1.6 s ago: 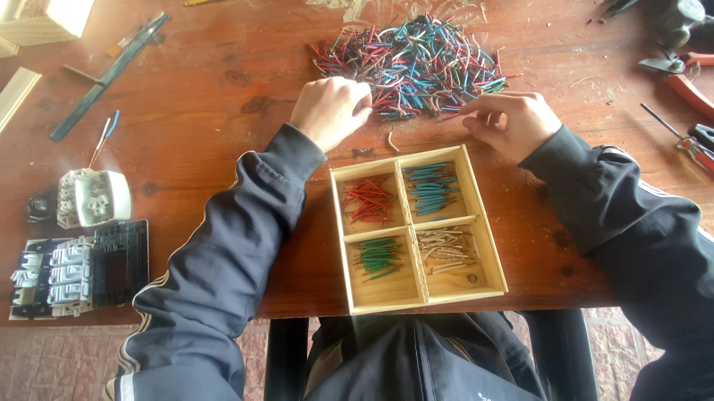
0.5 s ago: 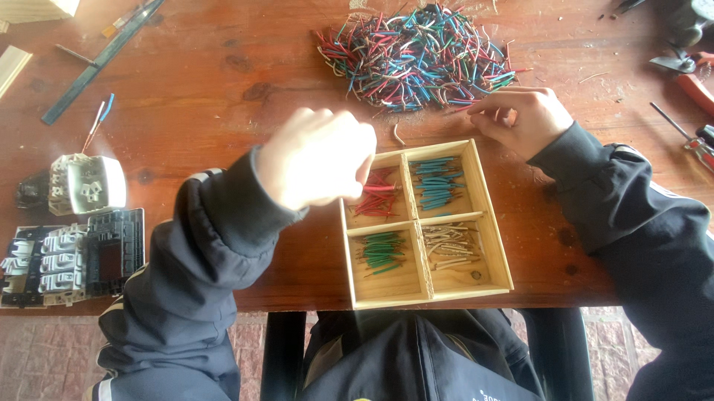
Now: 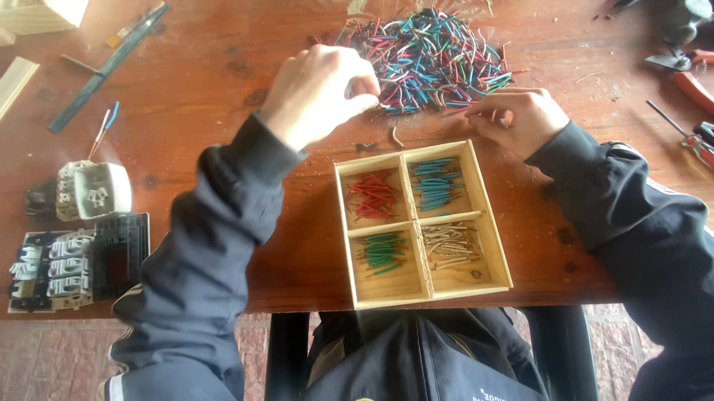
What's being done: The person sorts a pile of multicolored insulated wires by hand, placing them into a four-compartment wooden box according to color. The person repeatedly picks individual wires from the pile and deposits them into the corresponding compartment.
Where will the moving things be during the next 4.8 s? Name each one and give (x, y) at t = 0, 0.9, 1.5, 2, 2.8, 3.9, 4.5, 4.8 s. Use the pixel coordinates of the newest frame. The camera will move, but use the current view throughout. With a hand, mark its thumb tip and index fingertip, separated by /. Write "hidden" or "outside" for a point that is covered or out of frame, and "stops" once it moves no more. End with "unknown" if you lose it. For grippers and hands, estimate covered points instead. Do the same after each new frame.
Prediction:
white wire piece: hidden (435, 136) (471, 213) hidden hidden hidden hidden hidden
left hand: (373, 99)/(368, 99) (426, 129)/(422, 129) (460, 250)/(446, 239) (379, 95)/(366, 99) (391, 113)/(388, 104) (430, 168)/(424, 165) (409, 104)/(408, 104) (391, 124)/(402, 106)

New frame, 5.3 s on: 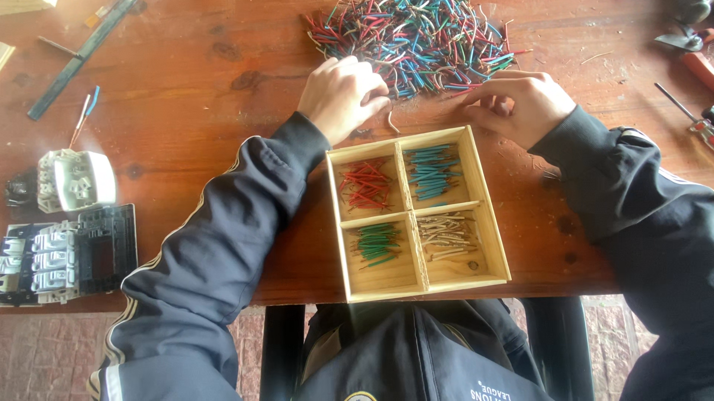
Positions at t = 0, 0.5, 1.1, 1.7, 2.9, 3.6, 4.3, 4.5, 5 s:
blue wire piece: hidden hidden (404, 85) (433, 175) hidden hidden hidden hidden hidden
red wire piece: (453, 96) (453, 96) (453, 96) (453, 96) (450, 107) (454, 94) (387, 129) (374, 158) hidden
left hand: (387, 101)/(377, 98) (389, 103)/(381, 99) (378, 86)/(375, 85) (416, 170)/(409, 169) (394, 88)/(385, 99) (435, 105)/(430, 94) (372, 128)/(367, 139) (357, 161)/(347, 158) (352, 147)/(346, 153)
right hand: (470, 110)/(464, 108) (472, 109)/(464, 107) (470, 109)/(464, 109) (465, 113)/(459, 105) (466, 108)/(468, 103) (482, 90)/(493, 92) (471, 101)/(481, 82) (471, 99)/(478, 81) (467, 103)/(464, 89)

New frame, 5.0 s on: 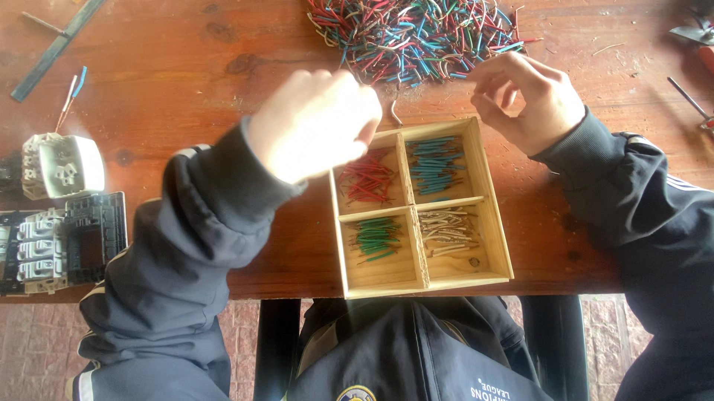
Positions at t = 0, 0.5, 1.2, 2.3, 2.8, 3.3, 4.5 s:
blue wire piece: (460, 75) (460, 75) (460, 81) (443, 113) (391, 119) (445, 141) hidden
left hand: (354, 138)/(347, 144) (369, 97)/(359, 88) (365, 98)/(359, 90) (447, 116)/(437, 105) (374, 120)/(375, 124) (426, 133)/(421, 146) (420, 79)/(400, 88)
right hand: (476, 94)/(473, 79) (479, 96)/(470, 79) (474, 94)/(463, 79) (465, 102)/(466, 93) (469, 102)/(464, 95) (471, 99)/(463, 92) (499, 72)/(498, 77)

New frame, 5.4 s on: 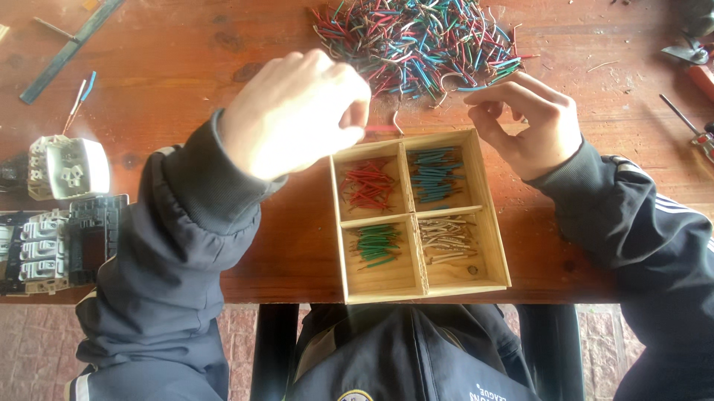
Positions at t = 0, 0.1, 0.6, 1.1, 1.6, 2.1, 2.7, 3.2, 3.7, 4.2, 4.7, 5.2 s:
red wire piece: (380, 129) (373, 147) hidden hidden hidden hidden hidden hidden hidden hidden hidden hidden
blue wire piece: (471, 89) (471, 89) (471, 89) (471, 89) (474, 98) (478, 106) (481, 90) (435, 164) hidden hidden hidden hidden
green wire piece: hidden hidden hidden hidden hidden hidden hidden (504, 77) (504, 77) (504, 77) (508, 92) (508, 94)
left hand: (356, 121)/(351, 127) (352, 141)/(341, 141) (361, 176)/(358, 141) (368, 115)/(367, 108) (381, 104)/(377, 98) (368, 94)/(362, 88) (379, 94)/(372, 98) (341, 42)/(320, 60) (341, 49)/(321, 66) (339, 50)/(320, 68) (339, 52)/(322, 68) (348, 51)/(326, 63)
right hand: (478, 106)/(470, 104) (475, 105)/(468, 105) (481, 102)/(476, 108) (491, 100)/(483, 79) (487, 103)/(479, 97) (485, 104)/(481, 97) (485, 92)/(482, 92) (449, 158)/(452, 155) (500, 86)/(488, 86) (516, 83)/(504, 71) (510, 91)/(506, 93) (499, 93)/(501, 97)

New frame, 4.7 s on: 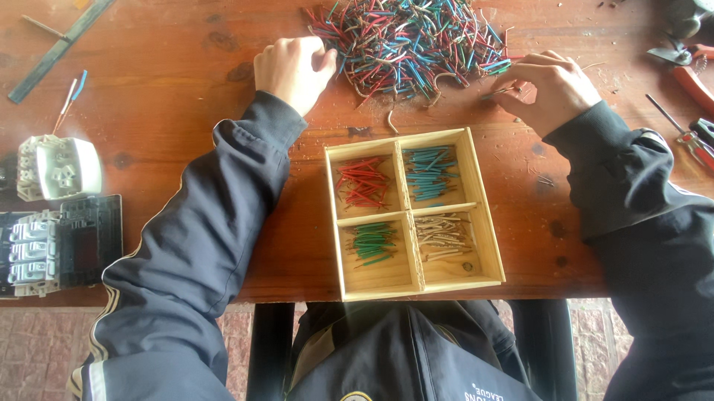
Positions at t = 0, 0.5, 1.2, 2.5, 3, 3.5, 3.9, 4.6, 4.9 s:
blue wire piece: (495, 65) (494, 65) (432, 160) hidden hidden hidden hidden hidden hidden
green wire piece: (498, 91) (497, 93) (497, 93) (487, 89) (402, 239) (380, 275) stops
left hand: (332, 52)/(314, 68) (340, 51)/(318, 63) stops
right hand: (499, 91)/(495, 93) (489, 92)/(491, 97) (450, 153)/(447, 149) (501, 91)/(496, 95) (407, 241)/(405, 236) (406, 261)/(402, 242) (522, 61)/(511, 54) (521, 68)/(499, 66) (525, 74)/(503, 60)

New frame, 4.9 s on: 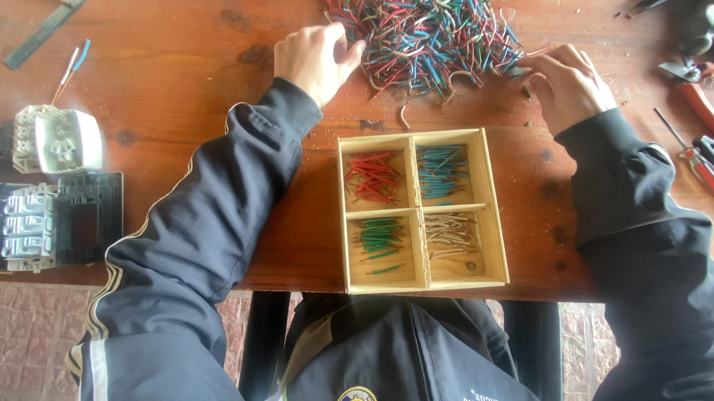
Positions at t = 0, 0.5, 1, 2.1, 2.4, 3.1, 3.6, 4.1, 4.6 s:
green wire piece: (513, 74) (514, 73) (514, 74) (520, 82) (516, 93) (519, 90) (499, 88) (374, 260) (369, 258)
right hand: (540, 80)/(520, 64) (533, 80)/(520, 65) (530, 81)/(519, 69) (529, 88)/(521, 75) (529, 90)/(525, 89) (526, 89)/(523, 87) (507, 90)/(501, 73) (397, 254)/(388, 257) (391, 255)/(401, 264)

